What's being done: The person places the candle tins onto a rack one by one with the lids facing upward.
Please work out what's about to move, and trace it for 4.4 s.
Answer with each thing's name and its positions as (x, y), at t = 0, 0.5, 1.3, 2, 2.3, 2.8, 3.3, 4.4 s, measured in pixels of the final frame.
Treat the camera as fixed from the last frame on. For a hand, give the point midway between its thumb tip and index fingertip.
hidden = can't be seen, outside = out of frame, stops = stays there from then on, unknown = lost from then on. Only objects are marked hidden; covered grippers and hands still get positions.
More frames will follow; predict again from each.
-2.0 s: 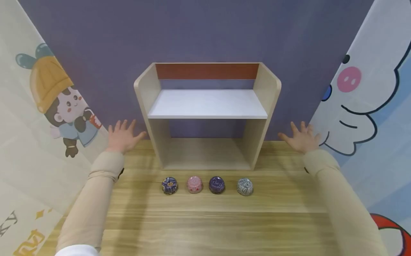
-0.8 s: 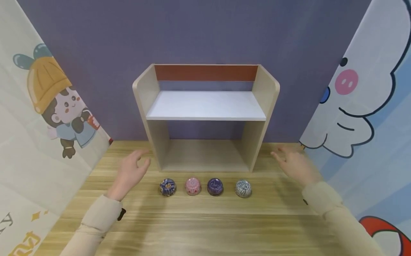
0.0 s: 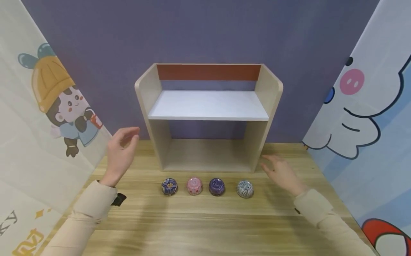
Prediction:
left hand: (137, 132) (134, 102) (150, 100) (151, 105) stops
right hand: (265, 161) (258, 162) (251, 165) (247, 167) (247, 170) (249, 180) (247, 189) (243, 191)

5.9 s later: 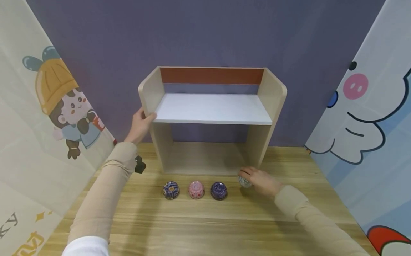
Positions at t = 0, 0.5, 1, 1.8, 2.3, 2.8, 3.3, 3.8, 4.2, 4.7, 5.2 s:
silver-white patterned candle tin: (244, 181) (245, 173) (245, 167) (241, 168) (239, 169) (238, 169) (235, 164) (228, 149) (221, 139) (210, 126) (197, 116)
right hand: (248, 178) (246, 174) (244, 169) (242, 171) (237, 171) (236, 170) (233, 166) (226, 150) (219, 138) (208, 126) (196, 116)

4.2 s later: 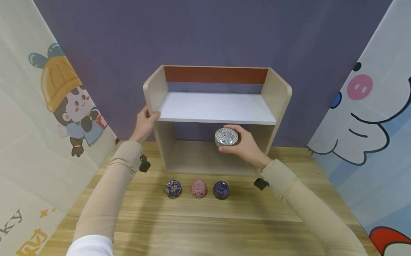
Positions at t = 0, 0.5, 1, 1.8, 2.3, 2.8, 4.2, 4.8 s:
silver-white patterned candle tin: (227, 138) (216, 126) (204, 115) (192, 108) (186, 103) (179, 103) (173, 105) (173, 105)
right hand: (223, 137) (213, 125) (201, 115) (189, 107) (182, 102) (176, 100) (171, 103) (172, 103)

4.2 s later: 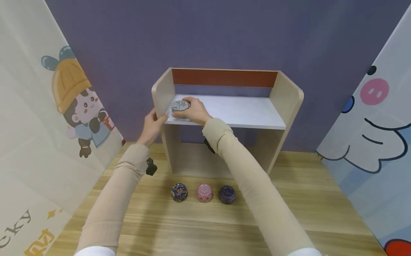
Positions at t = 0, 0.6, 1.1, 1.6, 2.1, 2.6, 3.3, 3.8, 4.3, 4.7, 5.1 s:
right hand: (178, 105) (179, 105) (179, 105) (179, 104) (181, 100) (188, 94) (200, 94) (210, 110) (216, 131) (219, 151) (221, 167)

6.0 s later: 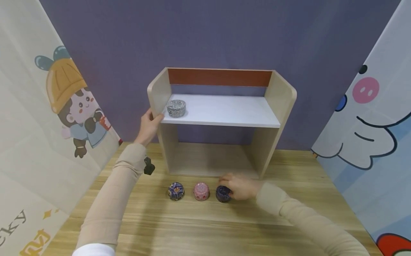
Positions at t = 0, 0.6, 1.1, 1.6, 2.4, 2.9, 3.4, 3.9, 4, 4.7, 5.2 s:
purple candle tin: (223, 193) (223, 193) (221, 197) (220, 198) hidden hidden (222, 189) (221, 185) (221, 185) (223, 178) (225, 172)
right hand: (226, 191) (225, 197) (223, 198) (220, 197) (222, 196) (224, 191) (223, 188) (221, 186) (221, 185) (220, 180) (222, 174)

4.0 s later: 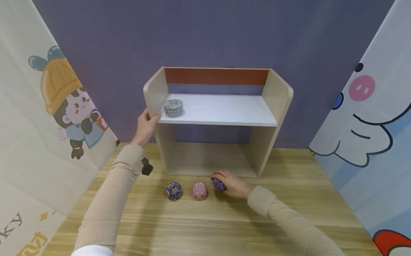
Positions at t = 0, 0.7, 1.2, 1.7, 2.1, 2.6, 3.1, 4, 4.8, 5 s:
purple candle tin: (218, 184) (221, 177) (222, 171) (222, 171) (223, 171) (224, 172) (225, 173) (225, 163) (220, 141) (219, 139)
right hand: (219, 185) (218, 179) (220, 174) (220, 174) (223, 173) (220, 173) (221, 175) (221, 165) (215, 141) (214, 139)

